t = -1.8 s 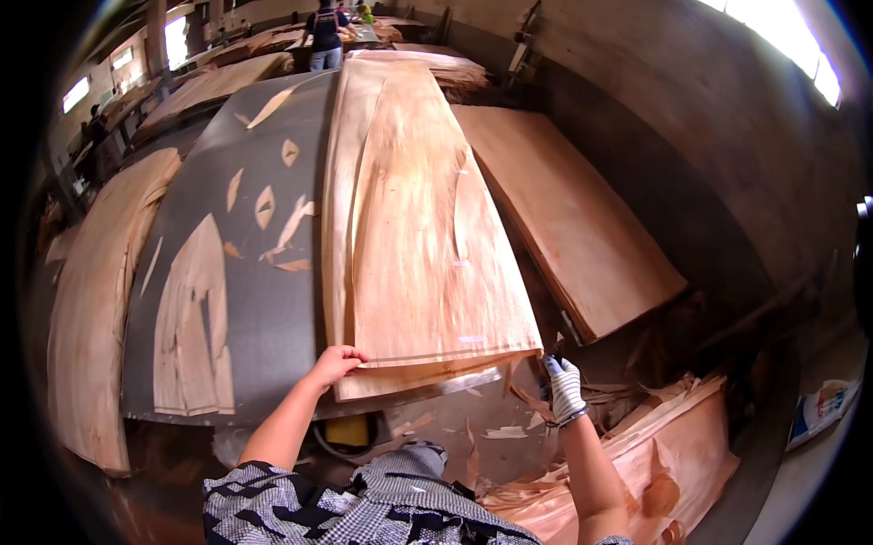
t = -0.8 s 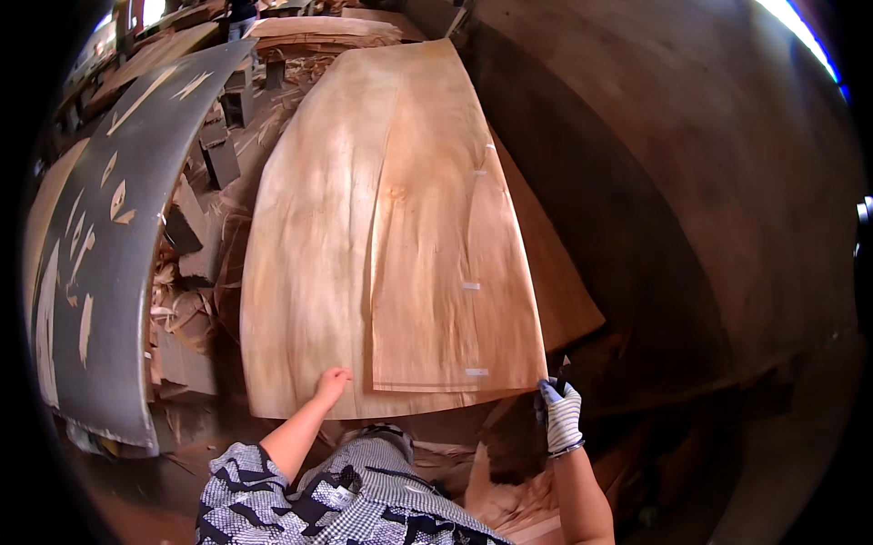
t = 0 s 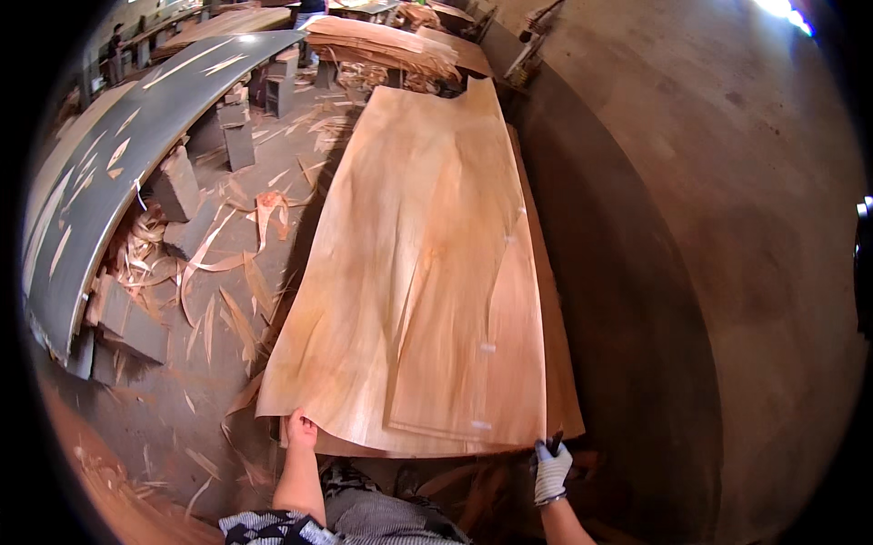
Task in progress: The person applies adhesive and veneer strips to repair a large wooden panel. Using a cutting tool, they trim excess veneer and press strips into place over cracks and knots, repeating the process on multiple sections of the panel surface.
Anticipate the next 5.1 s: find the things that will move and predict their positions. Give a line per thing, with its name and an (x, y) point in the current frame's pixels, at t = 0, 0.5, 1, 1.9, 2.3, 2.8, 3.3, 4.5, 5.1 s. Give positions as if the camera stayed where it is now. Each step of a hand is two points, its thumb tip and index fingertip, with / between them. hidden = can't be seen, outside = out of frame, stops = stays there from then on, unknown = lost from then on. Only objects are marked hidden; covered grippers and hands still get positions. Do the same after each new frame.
taped veneer sheet: (423, 266) (409, 294) (415, 304) (391, 375) (400, 403) (394, 404) (404, 356) (441, 334) (441, 329)
long bamboo pole: hidden hidden hidden hidden hidden hidden (493, 491) (493, 489) (523, 480)
small cutting knife: (557, 440) (538, 458) hidden hidden hidden hidden hidden hidden hidden
left hand: (300, 411)/(297, 407) (281, 428)/(282, 421) (309, 452)/(302, 445) (304, 454)/(308, 455) (297, 458)/(298, 462) (292, 459)/(298, 465) (404, 471)/(402, 462) (382, 478)/(379, 459) (377, 474)/(373, 459)
right hand: (538, 442)/(541, 447) (527, 456)/(530, 456) (542, 454)/(546, 451) (537, 456)/(542, 447) (531, 464)/(536, 457) (524, 469)/(530, 460) (493, 521)/(500, 516) (491, 515)/(495, 511) (488, 482)/(492, 481)

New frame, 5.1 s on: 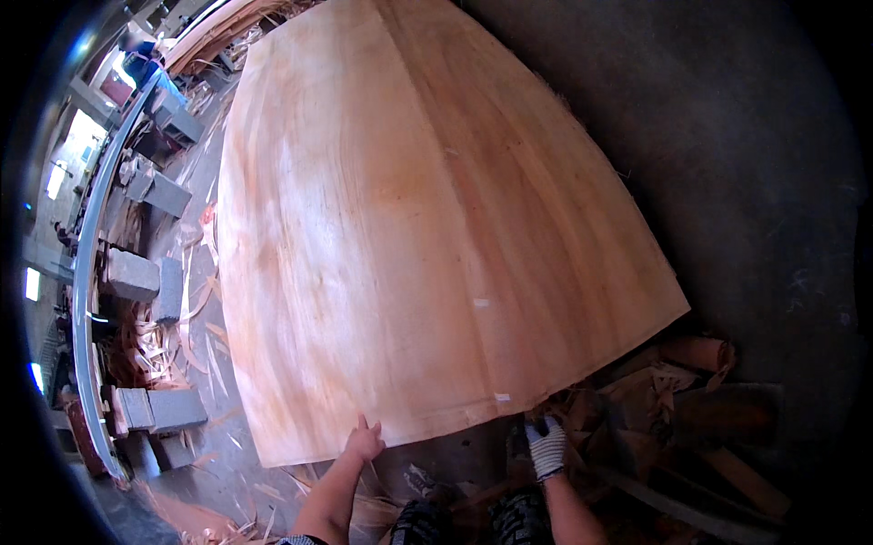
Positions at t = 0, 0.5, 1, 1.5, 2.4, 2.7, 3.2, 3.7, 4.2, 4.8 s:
taped veneer sheet: (382, 218) (421, 224) (273, 108) stops
long bamboo pole: (596, 394) (632, 371) (556, 132) (457, 66) (90, 312) (81, 383) (81, 426) (82, 432) (89, 441) (89, 427)
large notched veneer offcut: hidden hidden hidden (85, 405) (85, 405) (85, 405) (85, 405) (93, 420) (93, 430) hidden
left hand: (382, 444)/(378, 423) (374, 442)/(367, 426) (377, 512)/(371, 506) outside (139, 496)/(153, 500) (151, 535)/(158, 537) (135, 533)/(140, 535) unknown
right hand: (528, 425)/(540, 416) (632, 425)/(646, 419) (673, 429)/(679, 428) (629, 356)/(632, 366) (101, 425)/(109, 423) (107, 439)/(105, 434) (108, 402)/(103, 388) (97, 415)/(95, 407) (95, 424)/(96, 419) (106, 451)/(107, 448)

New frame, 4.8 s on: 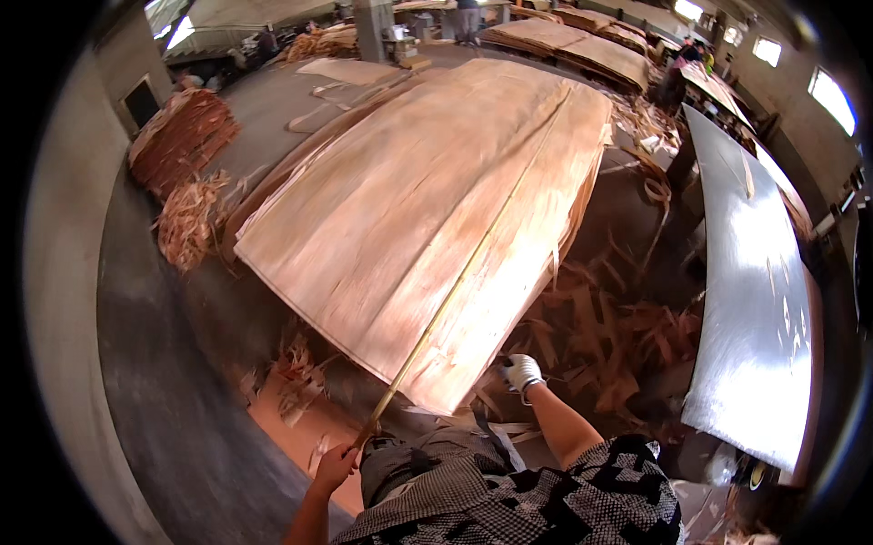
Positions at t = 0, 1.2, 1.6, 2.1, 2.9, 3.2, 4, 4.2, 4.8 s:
cracked veneer sheet: (443, 225) (447, 281) (448, 290) (505, 290) (478, 231) (486, 241) (471, 219) (464, 210) (406, 191)
long bamboo pole: (471, 262) (432, 248) (432, 248) (432, 248) hidden hidden (345, 371) (332, 350) (339, 288)
small cutting knife: hidden (416, 370) (490, 367) (456, 306) (378, 247) (361, 405) hidden hidden (296, 291)
jagged veneer fragment: hidden hidden (418, 370) (400, 367) (350, 334) (372, 347) (379, 326) hidden hidden
left hand: (359, 449)/(362, 452) (389, 386)/(394, 363) (371, 366)/(375, 360) (355, 357)/(360, 353) (323, 330)/(324, 333) (326, 334)/(328, 335) (287, 342)/(293, 343) (269, 328)/(274, 329) (269, 271)/(286, 285)
right hand: (504, 370)/(511, 366) (407, 368)/(409, 368) (506, 336)/(504, 343) (475, 279)/(475, 281) (380, 241)/(384, 240) (368, 400)/(371, 398) (319, 363)/(325, 366) (307, 344)/(319, 348) (288, 287)/(291, 292)

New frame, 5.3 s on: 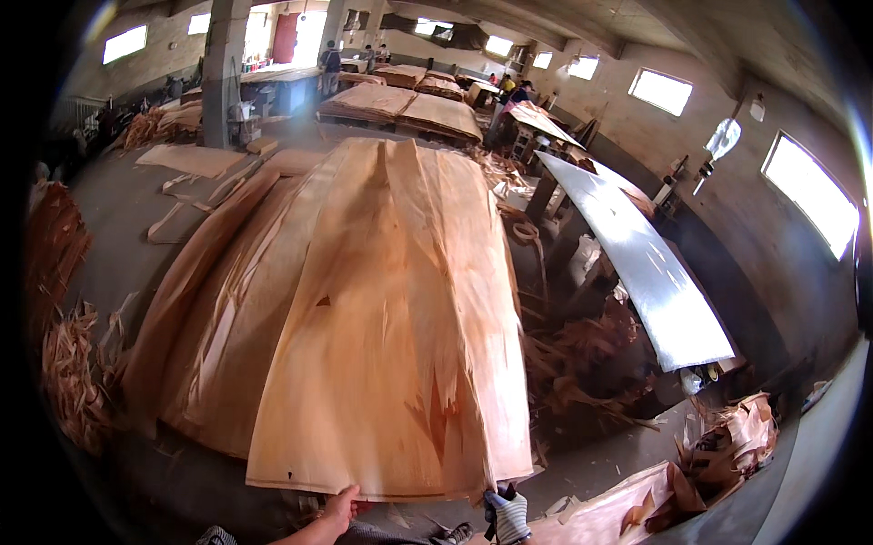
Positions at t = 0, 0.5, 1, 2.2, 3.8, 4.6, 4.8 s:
cracked veneer sheet: (382, 313) (610, 350) (682, 312) (716, 304) (712, 291) stops
small cutting knife: (509, 492) (628, 477) (699, 425) hidden (713, 346) hidden hidden
left hand: (353, 487)/(360, 490) (489, 494)/(495, 502) (597, 445)/(599, 450) (668, 393)/(668, 396) (651, 369)/(647, 367) (649, 383)/(643, 380) (646, 374)/(638, 372)
right hand: (487, 494)/(487, 494) (612, 481)/(610, 479) (689, 427)/(688, 426) (711, 379)/(710, 379) (710, 351)/(710, 355) (715, 368)/(715, 370) (711, 361)/(711, 359)

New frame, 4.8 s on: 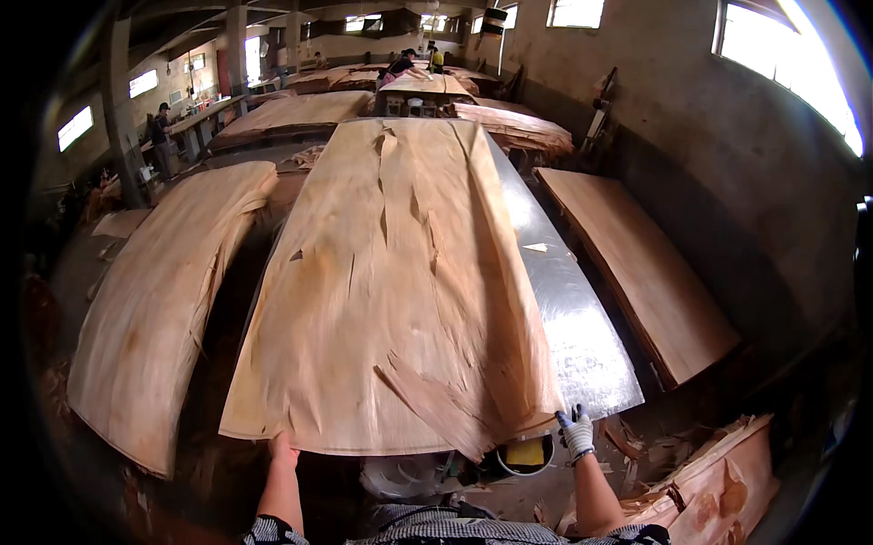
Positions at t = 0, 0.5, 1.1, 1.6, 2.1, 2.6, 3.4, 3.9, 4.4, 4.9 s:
cracked veneer sheet: (396, 279) (379, 270) (378, 279) (412, 274) (448, 282) (498, 305) (498, 305) (498, 305) (409, 281) (399, 278)
long bamboo pole: hidden hidden hidden hidden (533, 243) (549, 291) (546, 312) (534, 286) (553, 291) (414, 304)
jagged veneer fragment: (434, 405) (434, 402) (428, 394) (427, 401) (514, 401) (514, 401) (567, 381) (569, 355) (599, 358) (599, 358)
left hand: (288, 427)/(283, 420) (281, 415)/(277, 408) (287, 424)/(284, 417) (296, 435)/(292, 430) (297, 433)/(300, 436) (380, 430)/(381, 435) (561, 368)/(558, 366) (438, 427)/(441, 405) (298, 437)/(289, 420) (289, 425)/(281, 408)
right hand: (558, 416)/(570, 407) (559, 409)/(561, 412) (556, 412)/(555, 414) (554, 418)/(556, 416) (588, 411)/(598, 406) (584, 446)/(593, 445) (566, 474)/(568, 477) (566, 467)/(568, 467) (591, 437)/(595, 444) outside

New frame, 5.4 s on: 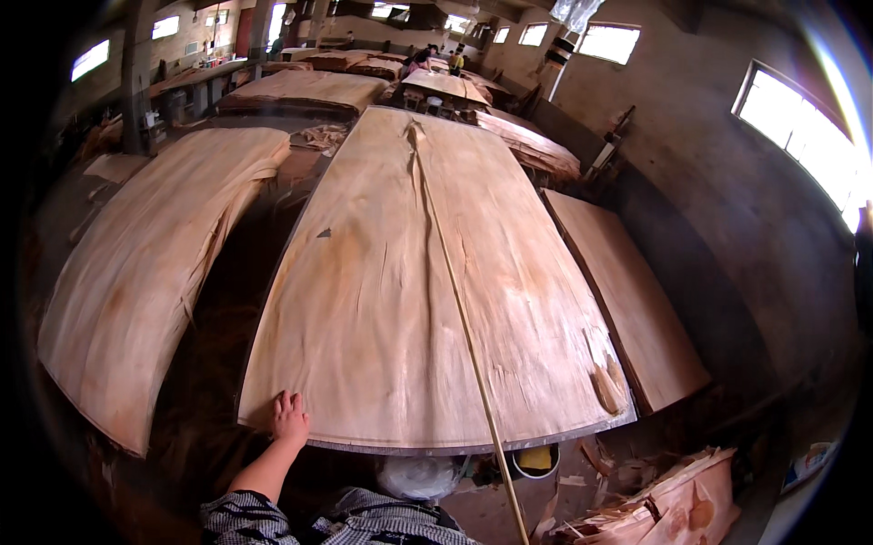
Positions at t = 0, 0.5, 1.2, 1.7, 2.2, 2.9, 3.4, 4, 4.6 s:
cracked veneer sheet: (430, 279) (430, 279) (426, 281) (422, 282) (423, 285) (480, 357) stops
long bamboo pole: (457, 300) (451, 273) (515, 284) (454, 286) (439, 286) (528, 299) (559, 341) (550, 344) (550, 344)
small cutting knife: hidden hidden hidden hidden hidden hidden (565, 416) (478, 496) hidden
white adhesive tape strip: hidden hidden hidden hidden hidden hidden hidden (464, 493) (490, 544)
left hand: (305, 417)/(296, 398) (309, 420)/(300, 399) (262, 413)/(242, 401) (252, 418)/(247, 413) (252, 416)/(238, 402) (318, 435)/(307, 410) (429, 491)/(431, 473) (473, 516)/(470, 513) (481, 492)/(492, 482)
right hand: outside (501, 463)/(500, 472) (507, 446)/(510, 443) (460, 470)/(464, 461) (447, 471)/(454, 463) (544, 403)/(547, 393) (564, 409)/(571, 394) (482, 522)/(476, 497) (512, 532)/(513, 513)

